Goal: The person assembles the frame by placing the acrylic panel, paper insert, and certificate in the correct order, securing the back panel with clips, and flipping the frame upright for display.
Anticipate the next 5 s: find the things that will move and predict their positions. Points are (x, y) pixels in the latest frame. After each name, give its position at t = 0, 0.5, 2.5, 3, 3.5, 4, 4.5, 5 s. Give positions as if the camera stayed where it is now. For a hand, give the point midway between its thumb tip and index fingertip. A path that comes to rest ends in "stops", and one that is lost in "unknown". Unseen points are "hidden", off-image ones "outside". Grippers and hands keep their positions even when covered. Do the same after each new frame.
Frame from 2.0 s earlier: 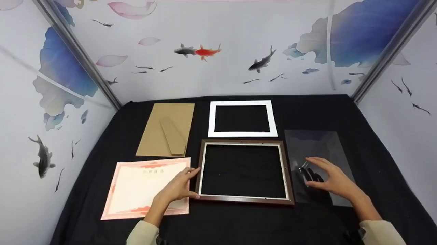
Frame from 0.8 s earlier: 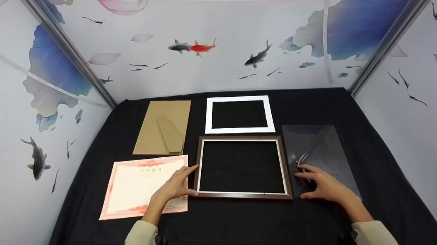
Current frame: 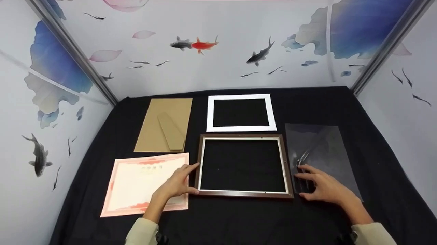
clear acrylic panel: (320, 159) (321, 160) (320, 123) (312, 122) (288, 128) (280, 136) (266, 141) (247, 151)
left hand: (202, 177) (203, 178) (202, 178) (203, 178) (203, 178) (202, 177) (203, 155) (210, 145)
right hand: (300, 184) (303, 179) (340, 137) (352, 115) (327, 120) (320, 123) (305, 123) (283, 125)

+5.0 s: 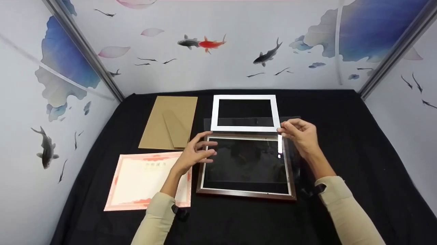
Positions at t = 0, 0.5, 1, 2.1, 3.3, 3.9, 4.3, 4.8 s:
clear acrylic panel: (251, 151) (245, 154) (246, 153) (245, 161) stops
left hand: (214, 144) (209, 145) (207, 146) (208, 159) (210, 157) (209, 159) stops
right hand: (288, 126) (283, 137) (286, 156) (289, 163) stops

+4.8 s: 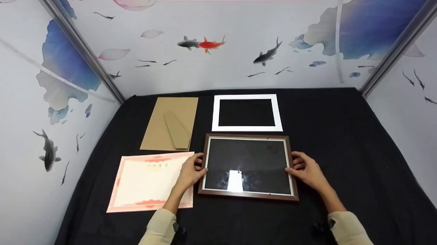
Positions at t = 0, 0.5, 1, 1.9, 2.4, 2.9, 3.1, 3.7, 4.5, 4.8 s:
right hand: (291, 162) (291, 159) (290, 158) (293, 141) (287, 134) (284, 128) (282, 126) (277, 126) (272, 127) (271, 128)

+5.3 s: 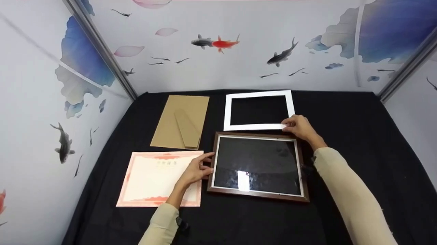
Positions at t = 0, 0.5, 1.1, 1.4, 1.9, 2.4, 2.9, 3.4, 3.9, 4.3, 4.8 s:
white paper mat insert: (260, 110) (270, 111) (270, 121) (268, 125) (265, 132) (268, 133) (267, 134) (263, 143) (259, 151) stops
brown wooden picture frame: (257, 165) (257, 165) (257, 165) (257, 165) (257, 165) (258, 165) (258, 155) (257, 152) stops
right hand: (285, 128) (297, 133) (300, 146) (299, 151) (296, 158) (300, 159) (299, 162) (295, 169) (292, 177) (290, 176) (287, 175)

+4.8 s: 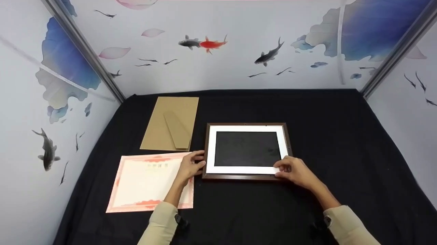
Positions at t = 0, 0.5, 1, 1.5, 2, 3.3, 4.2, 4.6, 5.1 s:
left hand: (209, 157) (208, 157) (208, 158) (210, 160) (210, 159) (211, 157) (189, 161) (166, 165) (144, 170)
right hand: (278, 172) (277, 172) (284, 167) (292, 162) stops

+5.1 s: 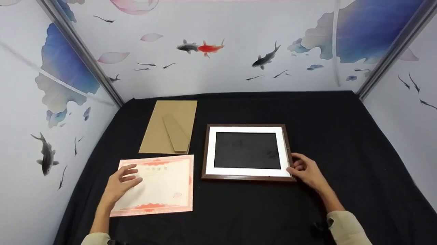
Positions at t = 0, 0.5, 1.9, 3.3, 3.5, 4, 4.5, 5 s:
red-bordered certificate: (152, 185) (152, 185) (152, 185) (151, 183) (147, 179) (138, 171) (141, 159) (155, 148)
left hand: (143, 173) (130, 178) (122, 188) (116, 183) (112, 180) (99, 174) (103, 165) (118, 155)

